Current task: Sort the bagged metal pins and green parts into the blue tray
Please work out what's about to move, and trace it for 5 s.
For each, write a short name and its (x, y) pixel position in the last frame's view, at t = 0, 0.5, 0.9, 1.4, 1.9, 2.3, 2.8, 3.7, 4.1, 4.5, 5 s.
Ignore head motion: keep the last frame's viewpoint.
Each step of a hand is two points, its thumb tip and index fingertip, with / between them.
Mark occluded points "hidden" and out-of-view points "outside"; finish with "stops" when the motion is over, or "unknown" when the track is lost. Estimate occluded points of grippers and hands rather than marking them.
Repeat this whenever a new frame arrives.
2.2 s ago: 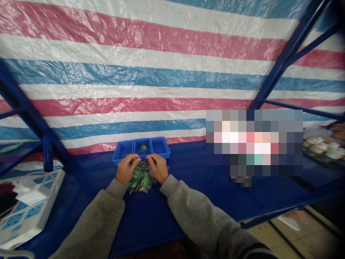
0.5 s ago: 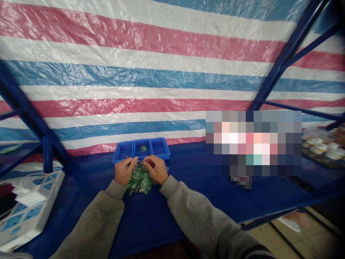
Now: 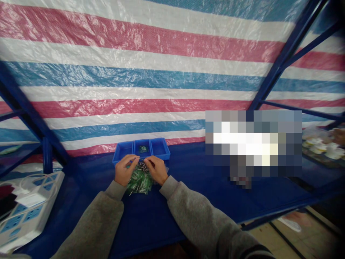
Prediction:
left hand: (138, 160)/(139, 158) (138, 161)/(138, 159) (137, 160)/(138, 158) (139, 161)/(138, 158) (138, 161)/(138, 162) (138, 161)/(137, 167) (140, 163)/(140, 161) (137, 160)/(137, 158) stops

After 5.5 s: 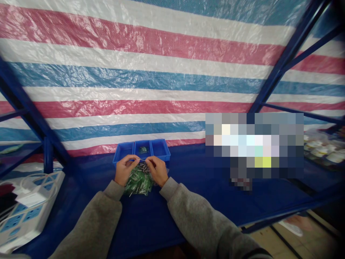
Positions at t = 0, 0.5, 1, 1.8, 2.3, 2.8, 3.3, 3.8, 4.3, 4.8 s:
left hand: (138, 160)/(138, 159) (128, 156)/(128, 152) (132, 159)/(134, 154) (134, 160)/(137, 158) (137, 161)/(139, 157) (140, 163)/(140, 163) (139, 164)/(140, 163) (139, 162)/(139, 161) (134, 158)/(132, 159) (138, 162)/(137, 158)
right hand: (148, 161)/(145, 162) (148, 160)/(145, 161) (150, 161)/(150, 163) (140, 174)/(142, 171) (144, 167)/(144, 167) (147, 162)/(146, 162) (146, 162)/(145, 161) (146, 162)/(144, 162) (149, 159)/(145, 159) (149, 160)/(146, 160)

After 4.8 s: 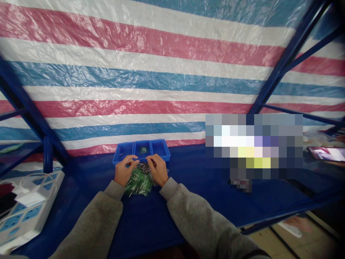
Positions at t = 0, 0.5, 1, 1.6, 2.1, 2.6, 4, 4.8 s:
small metal pin: (146, 159) (141, 164) (142, 161) stops
right hand: (149, 160)/(146, 160) (143, 166)/(142, 167) (146, 162)/(145, 162) (145, 163)/(143, 165) (148, 161)/(145, 160) (145, 163)/(143, 164) (148, 161)/(145, 160) (146, 162)/(146, 168)

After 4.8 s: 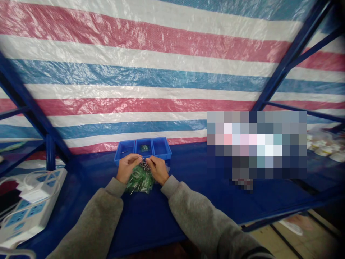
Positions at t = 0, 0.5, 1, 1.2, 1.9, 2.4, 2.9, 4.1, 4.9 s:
right hand: (147, 160)/(147, 166) (150, 158)/(147, 159) (145, 165)/(142, 164) (146, 164)/(143, 164) (149, 160)/(147, 158) stops

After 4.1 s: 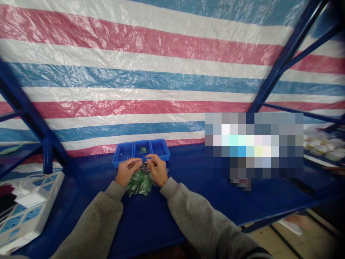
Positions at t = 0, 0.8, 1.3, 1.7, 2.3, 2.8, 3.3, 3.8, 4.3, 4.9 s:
small metal pin: (144, 160) (142, 159) (142, 162) (142, 164) (128, 150) hidden hidden hidden hidden hidden
left hand: (142, 163)/(142, 162) (138, 160)/(138, 160) (139, 162)/(138, 158) (140, 163)/(139, 160) (127, 157)/(128, 152) (133, 160)/(136, 158) (136, 162)/(138, 160) (137, 162)/(139, 160) (139, 163)/(140, 163) (139, 165)/(141, 164)
right hand: (149, 160)/(146, 158) (150, 159)/(145, 158) (146, 162)/(143, 161) (145, 164)/(143, 166) (150, 159)/(146, 161) (142, 172)/(145, 169) (143, 171)/(145, 170) (146, 167)/(147, 168) (149, 161)/(147, 162) (147, 162)/(145, 162)

